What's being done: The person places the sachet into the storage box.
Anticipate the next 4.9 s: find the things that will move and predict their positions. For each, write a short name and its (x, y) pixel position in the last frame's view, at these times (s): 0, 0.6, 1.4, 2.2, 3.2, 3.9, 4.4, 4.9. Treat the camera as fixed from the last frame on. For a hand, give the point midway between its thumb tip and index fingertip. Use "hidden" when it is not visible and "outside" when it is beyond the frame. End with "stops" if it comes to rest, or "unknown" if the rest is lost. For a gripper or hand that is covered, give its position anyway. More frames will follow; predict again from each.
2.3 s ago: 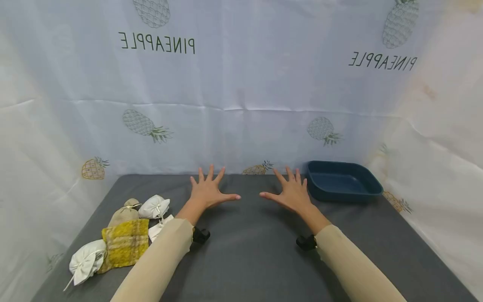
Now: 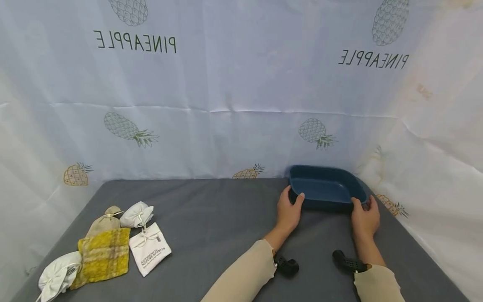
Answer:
dark blue storage box: (328, 188) (296, 188) (250, 188) (227, 189) stops
flat white printed sachet: (149, 248) (149, 248) (149, 248) (149, 248) (150, 244) (168, 237) (169, 235) (167, 225)
left hand: (298, 190) (266, 187) (219, 189) (192, 190) (165, 234) (186, 233) (185, 233) (178, 224)
right hand: (370, 197) (332, 191) (280, 191) unknown

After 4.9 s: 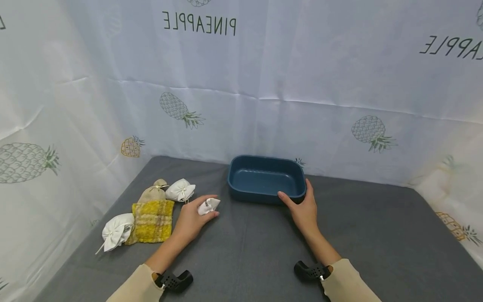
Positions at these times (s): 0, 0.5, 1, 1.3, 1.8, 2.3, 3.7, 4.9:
flat white printed sachet: (207, 206) (213, 188) (247, 168) (255, 168) (256, 170) (256, 176) (256, 184) (256, 184)
left hand: (217, 207) (223, 190) (255, 172) (262, 172) (260, 175) (263, 175) (194, 178) (193, 189)

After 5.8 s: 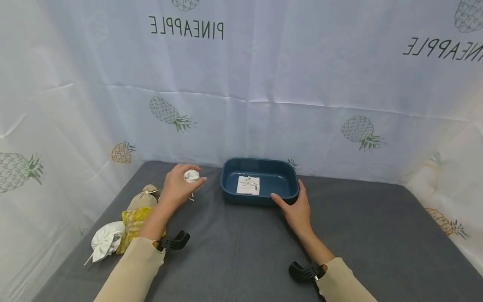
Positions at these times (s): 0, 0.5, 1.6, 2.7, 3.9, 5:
small white drawstring sachet: (190, 176) (223, 167) (250, 176) (242, 180) stops
yellow plaid sachet: (140, 228) (140, 228) (140, 228) (140, 228) (150, 229) (178, 225)
left hand: (201, 176) (234, 167) (256, 181) (229, 173) (169, 227) (193, 218)

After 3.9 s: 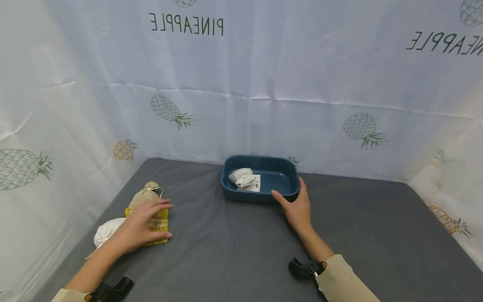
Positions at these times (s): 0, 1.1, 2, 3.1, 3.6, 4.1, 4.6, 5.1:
yellow plaid sachet: (151, 225) (178, 220) (181, 218) (206, 180) (242, 167) (249, 172) (250, 180) (245, 177)
left hand: (170, 224) (193, 215) (192, 219) (217, 183) (252, 170) (260, 175) (261, 178) (251, 169)

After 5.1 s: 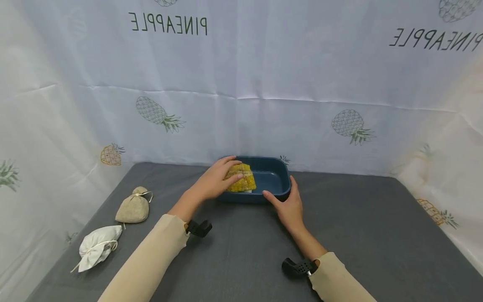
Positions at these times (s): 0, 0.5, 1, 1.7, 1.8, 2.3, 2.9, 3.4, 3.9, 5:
beige burlap sachet: (134, 207) (134, 207) (134, 207) (138, 204) (140, 204) (163, 207) (166, 208) (166, 205) (182, 193) (263, 163)
left hand: (241, 170) (184, 167) (154, 184) (154, 200) (154, 201) (172, 196) (179, 209) (176, 207) (193, 194) (272, 166)

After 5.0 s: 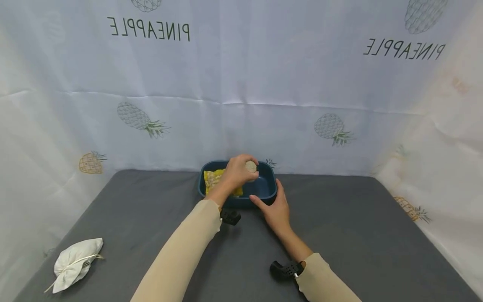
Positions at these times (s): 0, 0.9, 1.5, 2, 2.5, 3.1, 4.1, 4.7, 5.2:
beige burlap sachet: (250, 167) (257, 181) (250, 184) stops
larger white drawstring sachet: (76, 263) (76, 263) (76, 263) (76, 263) (76, 263) (80, 256) (84, 247) (122, 218) (173, 191)
left hand: (259, 170) (264, 186) (262, 172) (195, 194) (127, 237) (95, 244) (95, 244) (136, 213) (184, 189)

